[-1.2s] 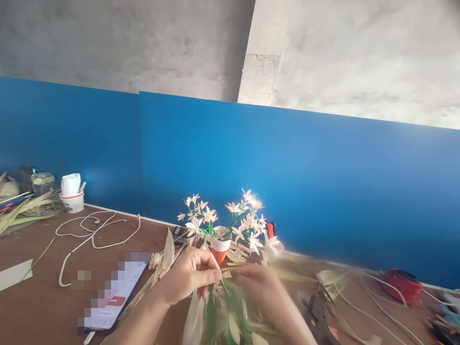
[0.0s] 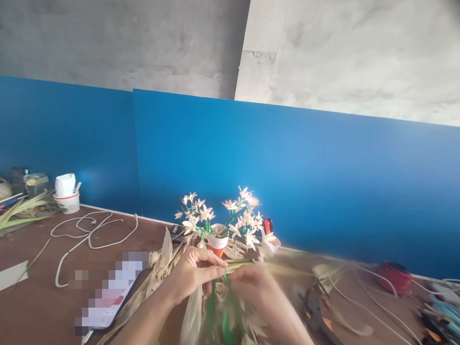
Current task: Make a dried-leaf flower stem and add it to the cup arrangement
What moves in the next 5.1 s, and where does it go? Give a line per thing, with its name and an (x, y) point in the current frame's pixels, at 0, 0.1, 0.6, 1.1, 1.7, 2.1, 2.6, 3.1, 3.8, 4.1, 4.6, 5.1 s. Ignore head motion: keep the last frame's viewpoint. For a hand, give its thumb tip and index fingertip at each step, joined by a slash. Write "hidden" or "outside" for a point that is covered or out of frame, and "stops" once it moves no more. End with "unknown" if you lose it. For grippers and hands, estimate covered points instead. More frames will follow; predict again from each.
dried-leaf flower stem: (236, 305) (236, 305) (236, 305) (229, 281) (231, 307) (238, 320) (234, 313) (229, 310) (235, 318) (232, 309) (230, 284) (240, 318)
green ribbon strip: (224, 316) (224, 316) (227, 319) (223, 318) (222, 317) (218, 322) (223, 317) (218, 314) (206, 314) (218, 315) (224, 319) (221, 321)
left hand: (228, 268)/(226, 271) (228, 269)/(227, 270) (230, 270)/(226, 275) (228, 260)/(224, 270) (226, 277)/(222, 279) (225, 287)/(223, 289) (227, 275)/(221, 280) (224, 275)/(220, 280) (222, 280)/(221, 287) (224, 268)/(220, 278) (225, 276)/(230, 276) (228, 290)/(232, 292)
right hand: (228, 283)/(228, 282) (229, 282)/(228, 280) (228, 281)/(226, 283) (229, 272)/(223, 274) (224, 285)/(224, 292) (225, 295)/(222, 308) (229, 290)/(225, 292) (223, 285)/(220, 298) (224, 291)/(219, 305) (224, 284)/(221, 278) (233, 275)/(226, 280) (230, 299)/(229, 305)

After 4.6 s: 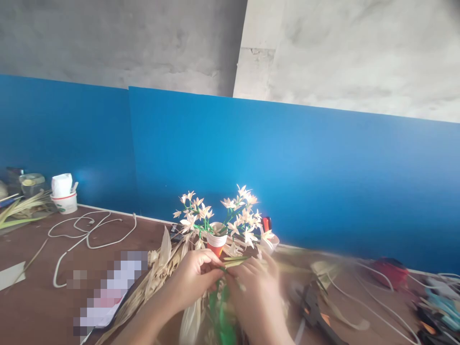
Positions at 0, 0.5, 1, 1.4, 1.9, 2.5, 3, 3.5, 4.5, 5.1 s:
dried-leaf flower stem: (229, 282) (238, 315) (233, 306) (228, 275) (224, 273) (225, 275) (233, 313) (228, 273) (237, 311) (232, 271)
green ribbon strip: (223, 316) (220, 318) (220, 313) (223, 314) (224, 314) (222, 315) (224, 319) (224, 314) (223, 316) (229, 300)
left hand: (224, 274)/(228, 273) (226, 287)/(230, 290) (221, 270)/(219, 277) (226, 265)/(223, 270) (225, 266)/(222, 270) (219, 267)/(223, 265) (221, 278)/(220, 286) (226, 266)/(223, 268) (227, 278)/(227, 284) (229, 268)/(226, 265)
right hand: (231, 273)/(224, 278) (229, 297)/(227, 302) (238, 268)/(233, 269) (230, 272)/(225, 272) (229, 265)/(225, 279) (231, 267)/(224, 275) (221, 289)/(224, 296) (230, 267)/(223, 274) (239, 287)/(233, 283) (236, 267)/(229, 272)

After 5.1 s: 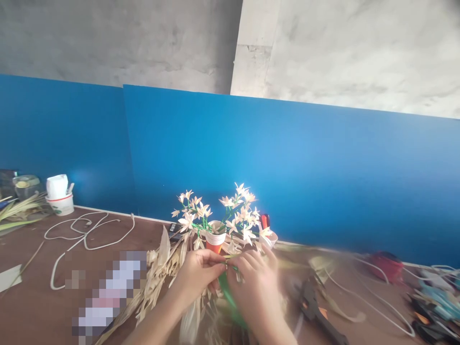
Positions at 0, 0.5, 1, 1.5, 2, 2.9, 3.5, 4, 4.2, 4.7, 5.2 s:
dried-leaf flower stem: (231, 268) (229, 266) (229, 262) (228, 279) (231, 308) (227, 270) (227, 266) (230, 309) (230, 306) (227, 272) (231, 308)
green ribbon strip: (229, 297) (225, 285) (225, 307) (219, 304) (220, 310) (228, 312) (221, 310) (217, 315) (219, 314) (220, 310) (217, 312)
left hand: (228, 266)/(226, 263) (229, 255)/(223, 263) (230, 261)/(227, 266) (226, 267)/(227, 265) (225, 270)/(220, 279) (226, 257)/(220, 267) (227, 264)/(224, 266) (221, 274)/(219, 279) (221, 269)/(218, 275) (223, 264)/(222, 268) (222, 273)/(220, 278)
right hand: (235, 265)/(228, 270) (235, 260)/(227, 267) (237, 260)/(229, 267) (230, 273)/(225, 278) (223, 279)/(221, 280) (232, 266)/(224, 273) (229, 264)/(224, 272) (222, 283)/(223, 293) (219, 281)/(218, 279) (228, 268)/(221, 273) (218, 283)/(219, 287)

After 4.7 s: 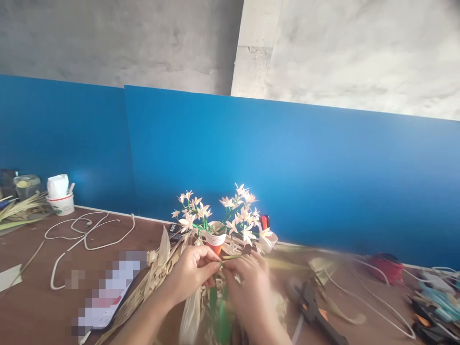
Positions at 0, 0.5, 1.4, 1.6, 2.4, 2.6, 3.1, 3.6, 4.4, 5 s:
dried-leaf flower stem: (227, 272) (231, 309) (235, 237) (244, 253) (230, 260) (229, 262) (229, 277) (232, 304) (229, 274) (229, 306)
green ribbon strip: (220, 310) (217, 313) (217, 284) (220, 287) (223, 305) (221, 305) (218, 306) (219, 309) (215, 304) (212, 306)
left hand: (224, 265)/(222, 268) (222, 273)/(220, 279) (207, 243)/(206, 249) (216, 252)/(213, 258) (230, 262)/(227, 265) (230, 262)/(225, 265) (227, 267)/(227, 265) (227, 266)/(222, 272) (226, 264)/(223, 267) (223, 267)/(216, 277)
right hand: (228, 269)/(221, 273) (218, 283)/(220, 287) (240, 251)/(236, 262) (225, 259)/(223, 253) (234, 262)/(228, 270) (235, 261)/(228, 268) (224, 270)/(225, 277) (223, 277)/(223, 274) (227, 266)/(222, 273) (218, 280)/(218, 279)

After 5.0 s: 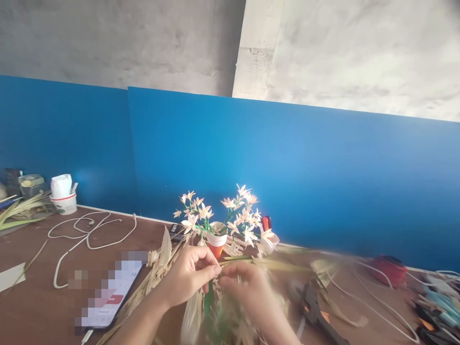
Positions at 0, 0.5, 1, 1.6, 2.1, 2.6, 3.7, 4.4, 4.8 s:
dried-leaf flower stem: (230, 307) (227, 274) (231, 306) (227, 279) (232, 308) (235, 308) (231, 263) stops
green ribbon strip: (213, 307) (217, 309) (217, 309) (219, 311) (218, 311) (221, 310) (220, 301) (223, 303) (220, 299)
left hand: (224, 268)/(217, 278) (224, 264)/(222, 265) (220, 270)/(220, 277) (221, 270)/(224, 274) (225, 271)/(225, 275) (227, 269)/(218, 278) (224, 264)/(225, 268) (230, 259)/(228, 269) (229, 261)/(227, 267)
right hand: (219, 280)/(219, 279) (231, 266)/(225, 276) (221, 278)/(222, 286) (230, 272)/(225, 281) (224, 278)/(225, 286) (225, 269)/(225, 284) (236, 262)/(230, 267) (231, 263)/(224, 272) (231, 264)/(222, 271)

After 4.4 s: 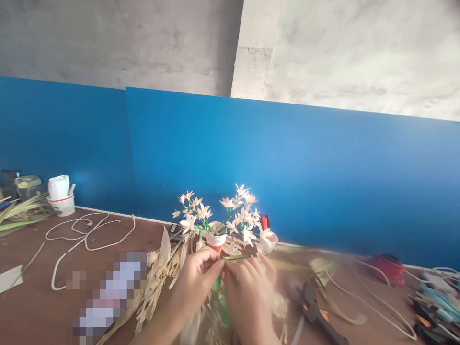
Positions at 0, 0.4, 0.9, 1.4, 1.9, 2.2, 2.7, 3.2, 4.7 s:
dried-leaf flower stem: (226, 263) (227, 261) (227, 263) (231, 277) (229, 279) (223, 304) (226, 313) (226, 314) (205, 308)
green ribbon strip: (222, 303) (219, 299) (222, 300) (222, 296) (223, 300) (228, 294) (229, 305) (229, 304) (215, 302)
left hand: (229, 259)/(228, 269) (228, 261)/(226, 267) (228, 262)/(226, 268) (223, 256)/(222, 265) (223, 257)/(222, 264) (224, 267)/(223, 271) (228, 283)/(224, 282) (227, 286)/(224, 283) (212, 276)/(211, 279)
right hand: (230, 264)/(223, 272) (230, 264)/(221, 271) (231, 267)/(224, 269) (229, 276)/(230, 274) (228, 275)/(227, 284) (237, 257)/(229, 252) (229, 277)/(229, 280) (231, 275)/(220, 264) (214, 267)/(217, 273)

